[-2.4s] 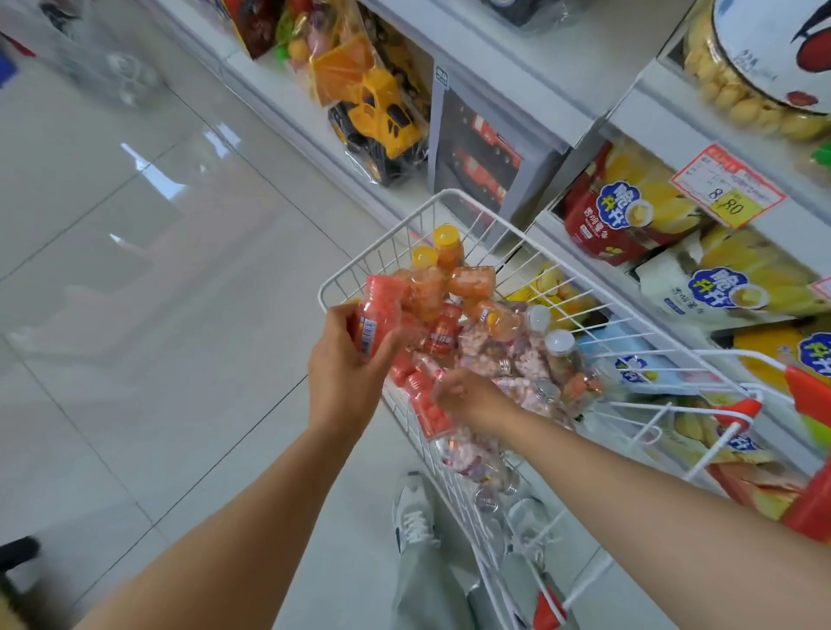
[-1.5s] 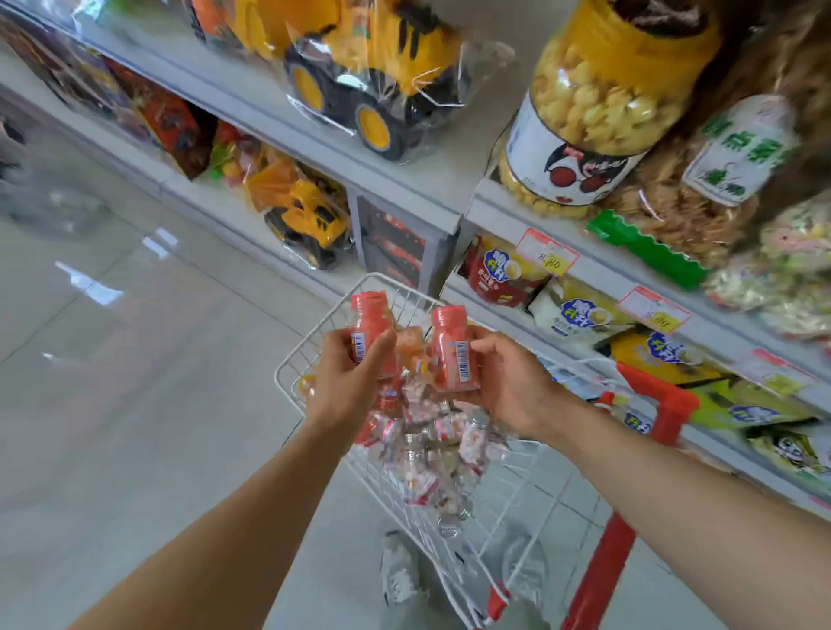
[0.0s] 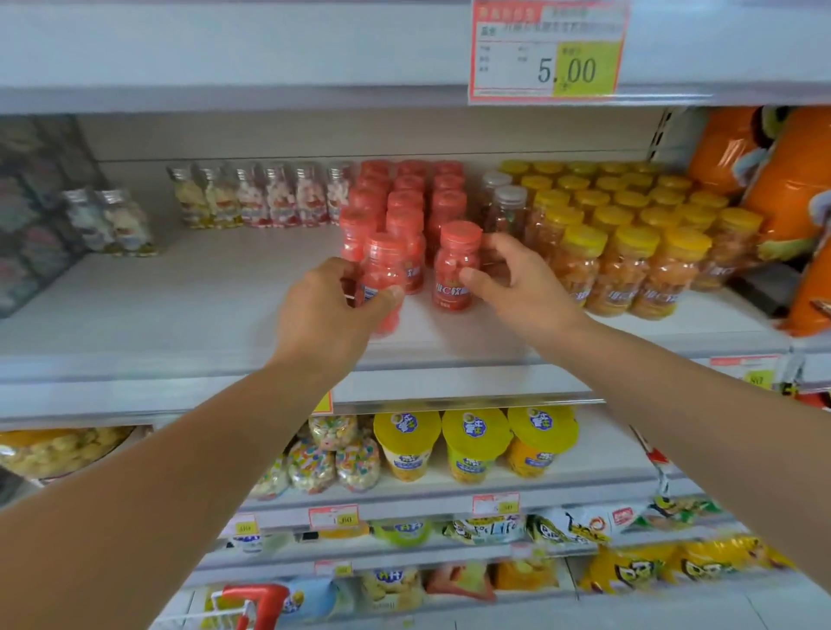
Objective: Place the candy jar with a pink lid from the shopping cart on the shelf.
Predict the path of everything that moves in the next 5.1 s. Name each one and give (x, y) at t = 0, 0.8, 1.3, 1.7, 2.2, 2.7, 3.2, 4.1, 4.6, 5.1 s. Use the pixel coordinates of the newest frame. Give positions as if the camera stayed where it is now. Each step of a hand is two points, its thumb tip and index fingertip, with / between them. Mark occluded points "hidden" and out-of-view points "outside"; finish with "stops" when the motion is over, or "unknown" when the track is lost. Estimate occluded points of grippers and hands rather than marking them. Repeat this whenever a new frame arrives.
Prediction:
pink-lidded candy jar: (382, 279) (377, 287) (354, 278) (356, 273) (358, 267) stops
pink-lidded candy jar: (456, 266) (453, 245) stops
left hand: (398, 281)/(376, 277) (347, 299)/(348, 290) (301, 305)/(320, 287) (306, 308)/(331, 285) (271, 321)/(301, 301) outside outside outside outside outside
right hand: (458, 270)/(459, 248) (364, 323)/(389, 282) (344, 301)/(368, 263) (342, 298)/(371, 267) (354, 292)/(368, 262) outside outside outside outside outside

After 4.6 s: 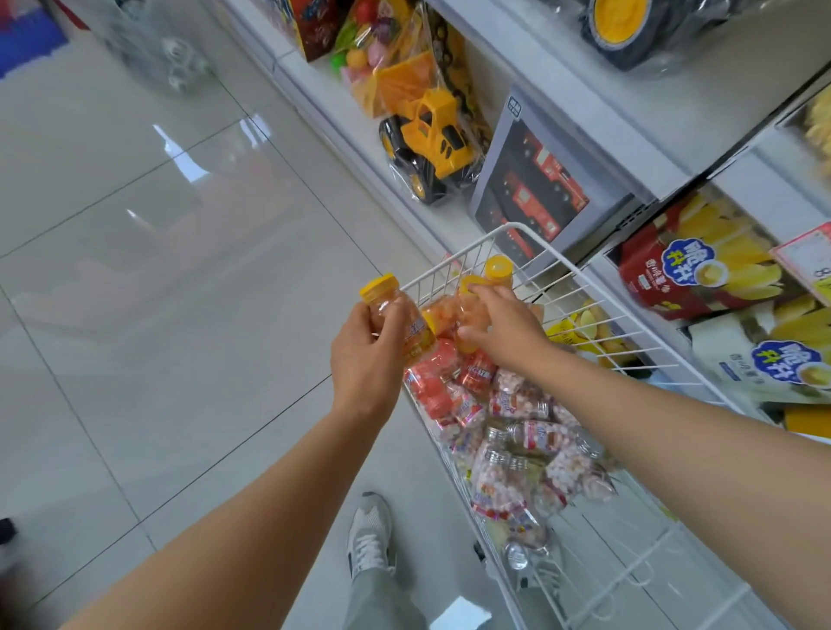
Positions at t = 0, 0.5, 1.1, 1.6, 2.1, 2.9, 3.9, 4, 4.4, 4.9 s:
yellow-lidded orange candy jar: (397, 318) (401, 321) outside hidden hidden hidden hidden hidden hidden hidden
yellow-lidded orange candy jar: (478, 318) (484, 318) outside hidden hidden hidden hidden hidden hidden hidden
left hand: (402, 294)/(403, 316) (411, 303)/(409, 317) outside unknown
right hand: (458, 327)/(466, 288) (477, 322)/(496, 303) outside unknown

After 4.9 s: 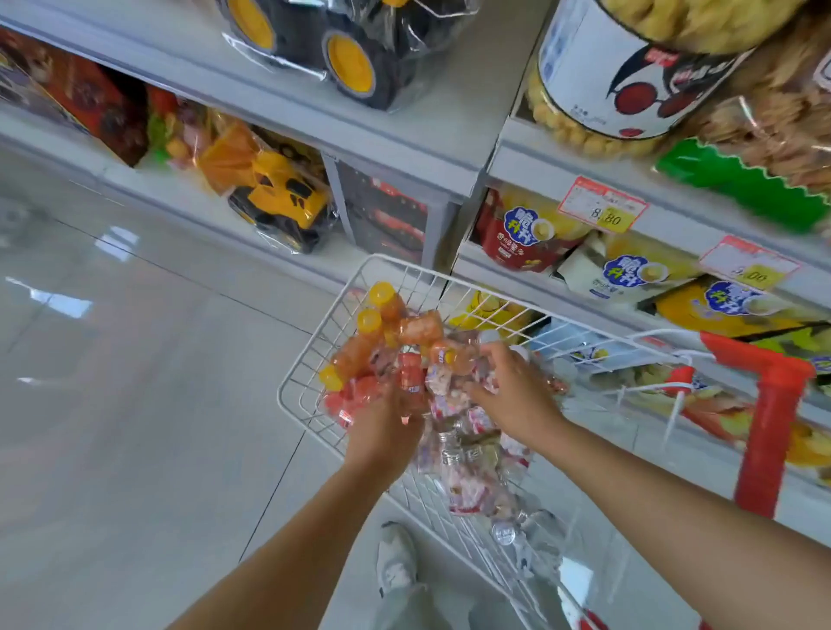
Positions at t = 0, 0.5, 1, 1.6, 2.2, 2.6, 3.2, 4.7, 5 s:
yellow-lidded orange candy jar: (456, 357) (438, 352) (382, 366) (387, 348) outside hidden hidden hidden hidden
yellow-lidded orange candy jar: (418, 329) (418, 329) (413, 337) (427, 331) outside hidden hidden hidden hidden
left hand: (412, 416)/(418, 405) (416, 364)/(427, 374) (378, 344)/(381, 348) (389, 321)/(399, 327) outside unknown
right hand: (465, 379)/(478, 349) (444, 365)/(454, 340) (411, 343)/(414, 315) (417, 348)/(429, 311) outside unknown

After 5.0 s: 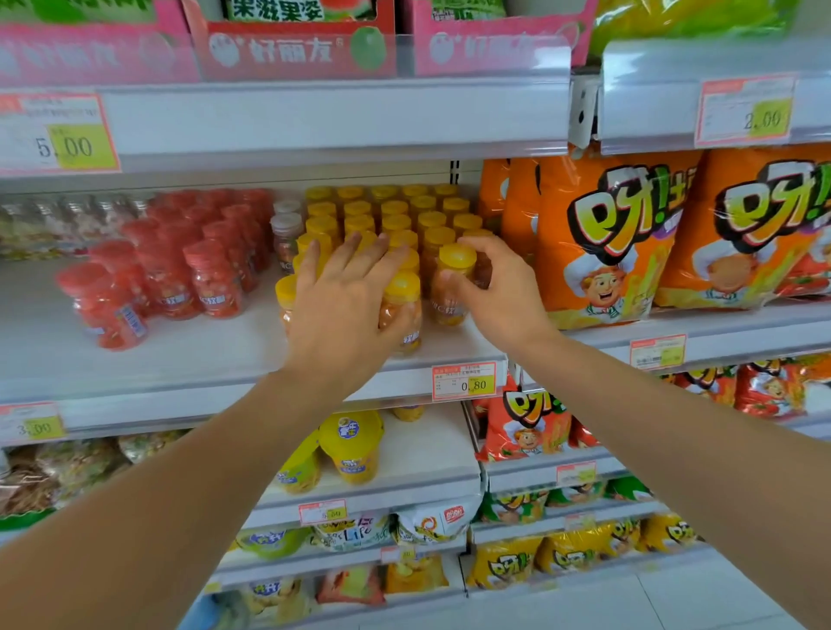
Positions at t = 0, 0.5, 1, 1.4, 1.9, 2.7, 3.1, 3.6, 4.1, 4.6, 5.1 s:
left hand: (415, 303)/(404, 250) (406, 300)/(401, 264) (405, 299)/(400, 265) (363, 313)/(364, 287) outside outside outside outside outside outside outside
right hand: (440, 273)/(452, 243) (444, 297)/(456, 244) (442, 296)/(459, 249) (419, 304)/(425, 271) outside outside outside outside outside outside outside

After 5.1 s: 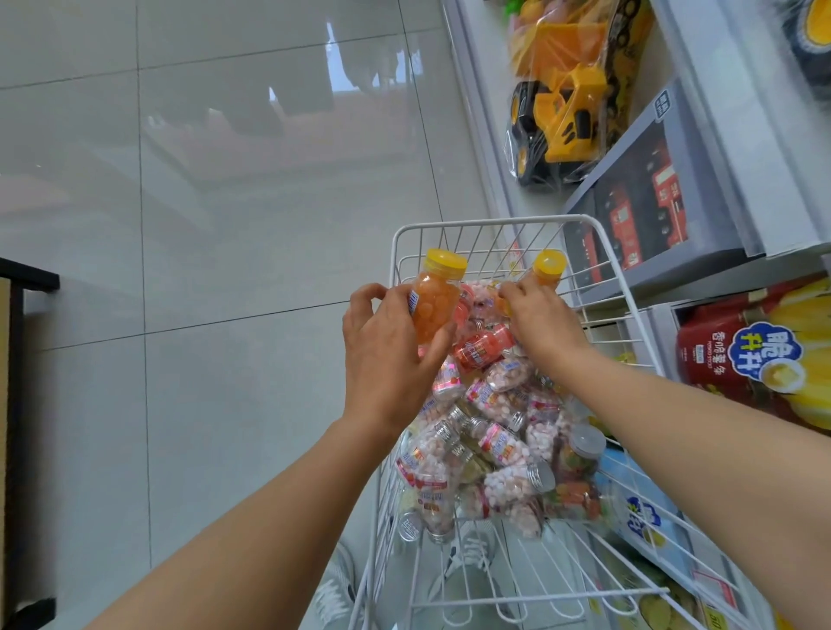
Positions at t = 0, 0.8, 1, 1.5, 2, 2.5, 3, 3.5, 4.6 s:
yellow-lidded orange candy jar: (434, 296) (461, 312) (517, 368) outside hidden hidden hidden hidden hidden
yellow-lidded orange candy jar: (517, 294) (565, 328) (706, 440) hidden hidden hidden hidden hidden hidden
left hand: (453, 313)/(418, 292) (490, 342)/(455, 322) (556, 422)/(513, 400) unknown
right hand: (524, 313)/(506, 284) (619, 252)/(569, 283) (820, 342)/(682, 398) unknown

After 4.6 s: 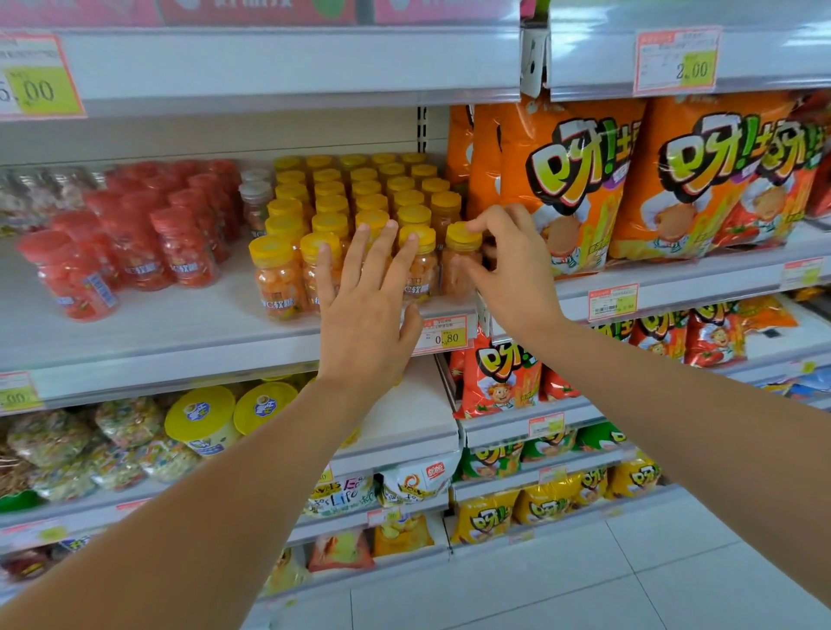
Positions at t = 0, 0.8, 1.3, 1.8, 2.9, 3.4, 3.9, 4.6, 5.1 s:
left hand: (410, 297)/(408, 233) (409, 304)/(408, 233) (408, 305)/(408, 233) (410, 307)/(408, 234) (160, 503)/(177, 489) outside outside outside outside
right hand: (459, 259)/(467, 233) (451, 244)/(469, 224) (464, 237)/(463, 201) (460, 304)/(453, 273) (215, 472)/(196, 484) outside outside outside outside

